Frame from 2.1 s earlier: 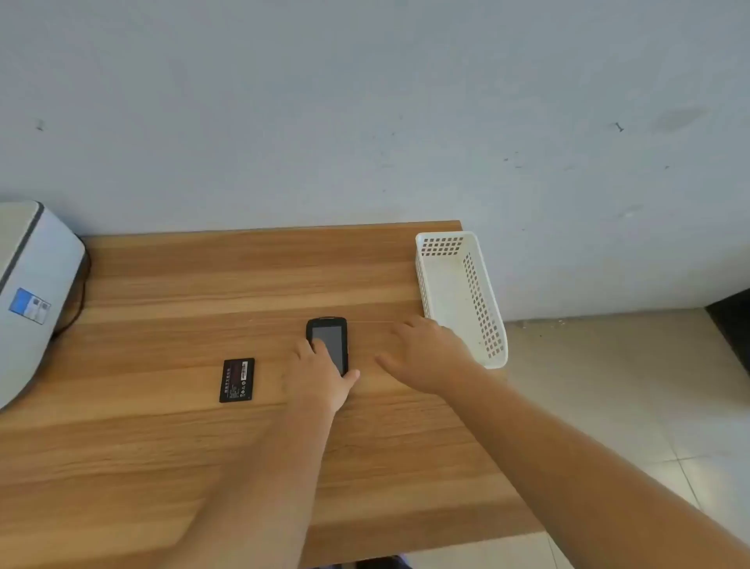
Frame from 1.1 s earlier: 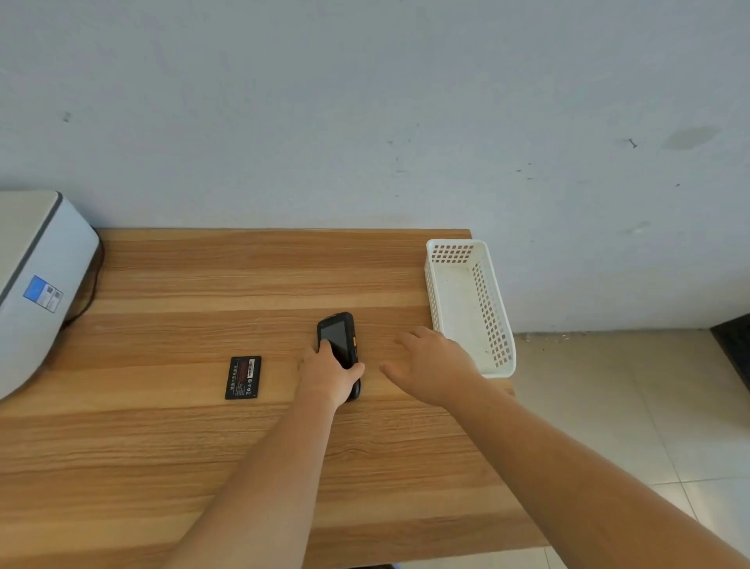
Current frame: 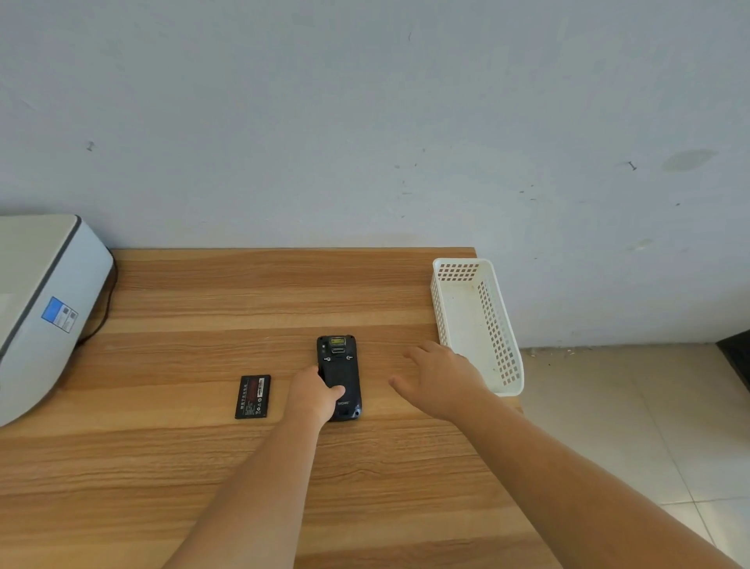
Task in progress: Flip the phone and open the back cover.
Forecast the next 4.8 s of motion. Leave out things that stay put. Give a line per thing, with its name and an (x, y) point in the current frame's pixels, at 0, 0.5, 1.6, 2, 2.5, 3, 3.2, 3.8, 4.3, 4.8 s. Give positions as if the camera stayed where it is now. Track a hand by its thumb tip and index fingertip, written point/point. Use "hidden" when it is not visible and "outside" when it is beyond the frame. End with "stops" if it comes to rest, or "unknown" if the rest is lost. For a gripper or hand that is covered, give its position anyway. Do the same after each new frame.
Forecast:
left hand: (343, 387)/(330, 379) (341, 385)/(320, 369) (321, 367)/(313, 367) (321, 352)/(323, 348) (328, 352)/(327, 352) stops
right hand: (390, 372)/(403, 346) (381, 373)/(395, 349) (350, 367)/(365, 363) (354, 352)/(354, 350) stops

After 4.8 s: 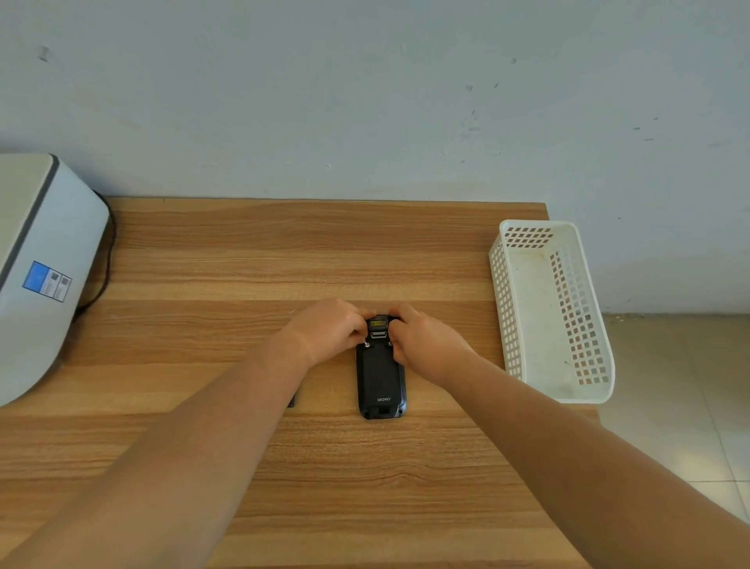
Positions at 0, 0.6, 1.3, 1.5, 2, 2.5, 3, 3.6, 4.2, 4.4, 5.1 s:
left hand: (363, 335)/(365, 336) (364, 331)/(366, 334) (364, 333)/(363, 338) (363, 332)/(365, 335) (363, 332)/(364, 336) (362, 329)/(363, 335) (370, 360)/(365, 326) (383, 411)/(356, 338) (383, 412)/(355, 339) (367, 411)/(347, 348) (314, 379)/(300, 388)
right hand: (395, 336)/(394, 329) (396, 339)/(398, 337) (399, 343)/(402, 341) (395, 332)/(397, 330) (395, 332)/(395, 329) (396, 334)/(396, 333) (396, 343)/(392, 335) (384, 351)/(383, 332) (382, 354)/(384, 337) (372, 363)/(385, 333) (358, 375)/(386, 338)

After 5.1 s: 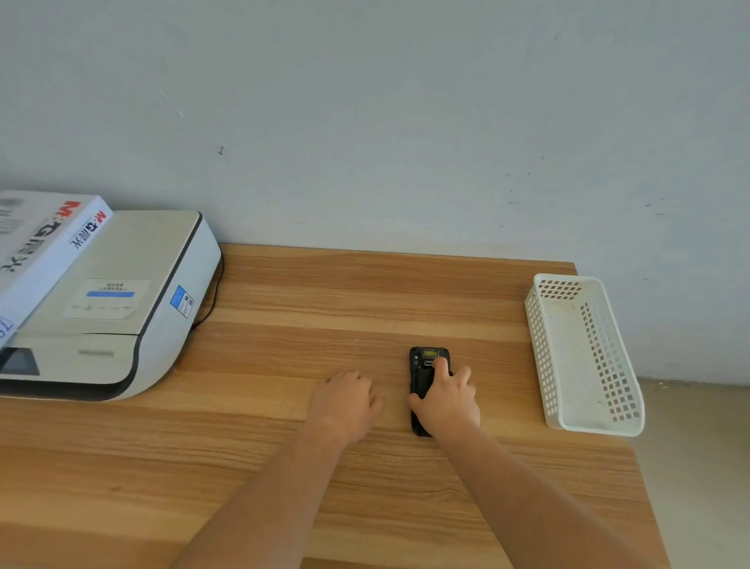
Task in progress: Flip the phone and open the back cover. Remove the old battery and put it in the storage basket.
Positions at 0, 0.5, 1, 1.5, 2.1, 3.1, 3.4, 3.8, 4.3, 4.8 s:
black phone back cover: (431, 387) (451, 382) (494, 393) (489, 404) (497, 412) stops
left hand: (380, 389)/(366, 398) (378, 381)/(362, 400) (396, 382)/(378, 394) (394, 388)/(377, 400) (390, 378)/(372, 391) (375, 390)/(360, 401) (373, 389)/(359, 399) (368, 387)/(351, 397) (364, 377)/(350, 388) (380, 376)/(367, 389)
right hand: (412, 394)/(436, 365) (432, 384)/(455, 355) (480, 392)/(499, 366) (479, 406)/(495, 384) (471, 377)/(481, 353) (434, 416)/(431, 384) (435, 413)/(428, 369) (414, 394)/(432, 373) (417, 400)/(433, 372) (424, 399)/(443, 374)

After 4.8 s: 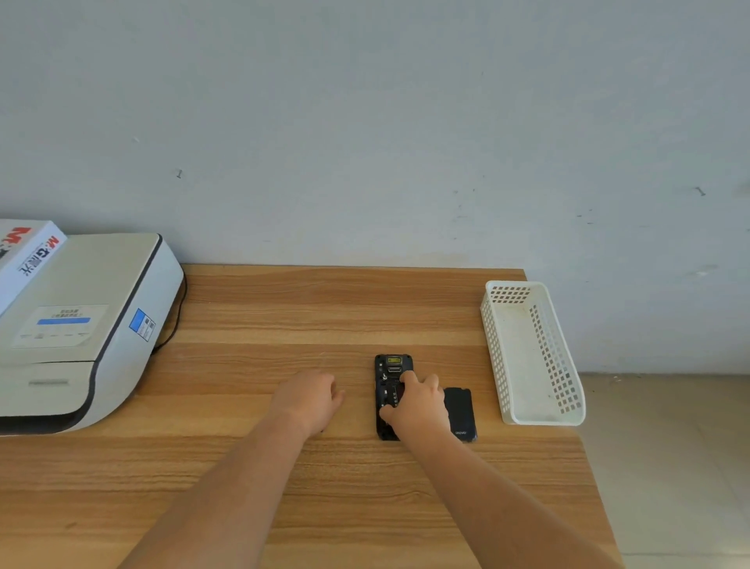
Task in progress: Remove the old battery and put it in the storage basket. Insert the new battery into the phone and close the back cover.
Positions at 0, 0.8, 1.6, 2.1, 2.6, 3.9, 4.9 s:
black labeled phone battery: (398, 397) (535, 353) (517, 372) (514, 376) hidden (519, 378) (519, 378)
black labeled phone battery: (323, 403) (323, 403) (323, 403) (323, 403) (323, 403) (312, 411) (351, 391)
left hand: (343, 385)/(331, 399) (382, 378)/(368, 390) (381, 389)/(368, 396) (381, 385)/(368, 394) (370, 365)/(359, 377) (308, 429)/(315, 383) (350, 409)/(352, 369)
right hand: (387, 405)/(404, 380) (521, 359)/(538, 336) (510, 374)/(521, 362) (507, 369)/(519, 351) (466, 329)/(470, 318) (434, 396)/(439, 385) (442, 394)/(447, 382)

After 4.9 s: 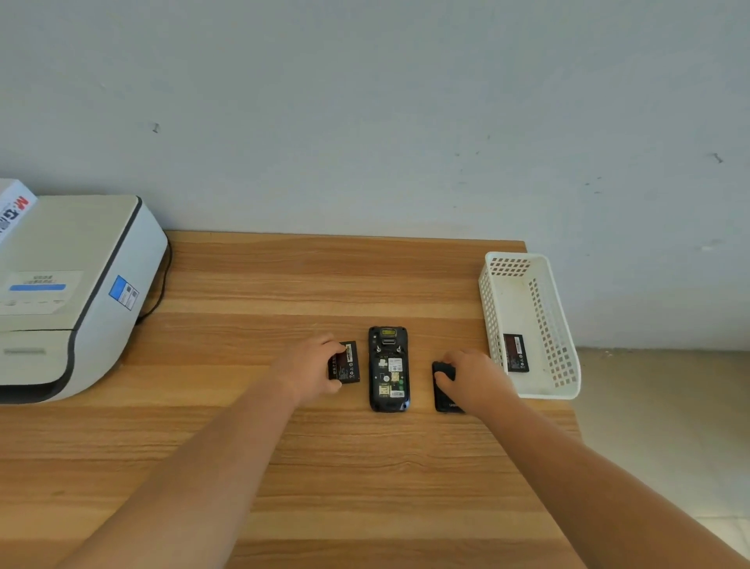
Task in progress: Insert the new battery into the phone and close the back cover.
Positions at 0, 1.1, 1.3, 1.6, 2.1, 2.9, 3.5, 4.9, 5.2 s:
black phone back cover: (445, 387) (445, 387) (445, 387) (445, 387) (445, 387) (445, 387) (443, 386) (393, 352) (384, 355)
black labeled phone battery: (343, 363) (399, 375) (401, 373) (401, 372) (398, 371) (393, 366) (395, 379) stops
left hand: (342, 381)/(345, 340) (388, 393)/(394, 356) (391, 391)/(394, 354) (391, 390)/(393, 355) (389, 388)/(387, 353) (384, 383)/(382, 348) (363, 386)/(351, 371) (364, 342)/(364, 347) (370, 346)/(368, 348)
right hand: (437, 366)/(443, 355) (444, 376)/(448, 360) (446, 377)/(450, 362) (445, 376)/(448, 362) (426, 381)/(427, 365) (399, 381)/(400, 352) (448, 402)/(450, 360) (402, 331)/(395, 325) (393, 336)/(392, 326)

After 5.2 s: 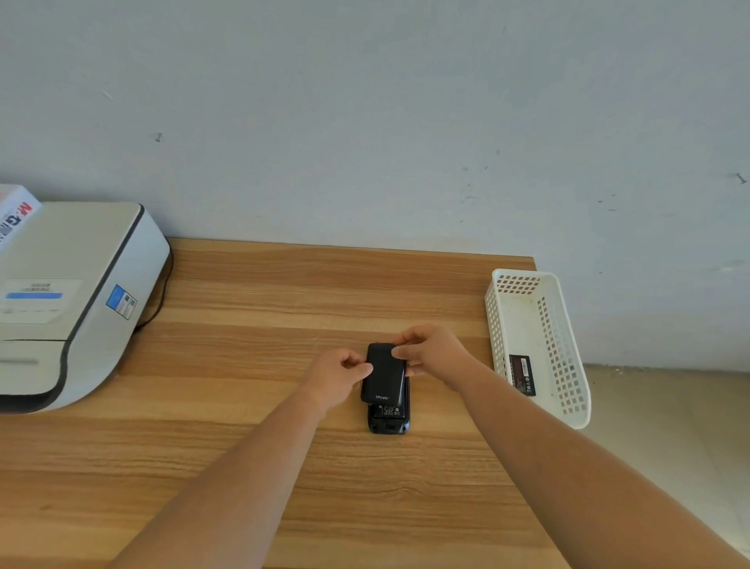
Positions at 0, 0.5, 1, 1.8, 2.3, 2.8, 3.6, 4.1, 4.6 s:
black phone back cover: (384, 374) (391, 382) (392, 385) (393, 388) (392, 386) (390, 382) stops
left hand: (369, 365)/(367, 367) (377, 382)/(375, 383) (375, 386)/(372, 387) (375, 392)/(368, 396) (382, 364)/(371, 352) (375, 372)/(370, 355) (380, 370)/(375, 351) (379, 367)/(382, 354) (379, 367)/(377, 361)
right hand: (393, 356)/(393, 345) (401, 379)/(402, 364) (402, 384)/(401, 368) (397, 390)/(403, 355) (397, 370)/(408, 363) (397, 373)/(410, 365) (398, 372)/(411, 360) (400, 378)/(399, 360) (398, 377)/(400, 360)

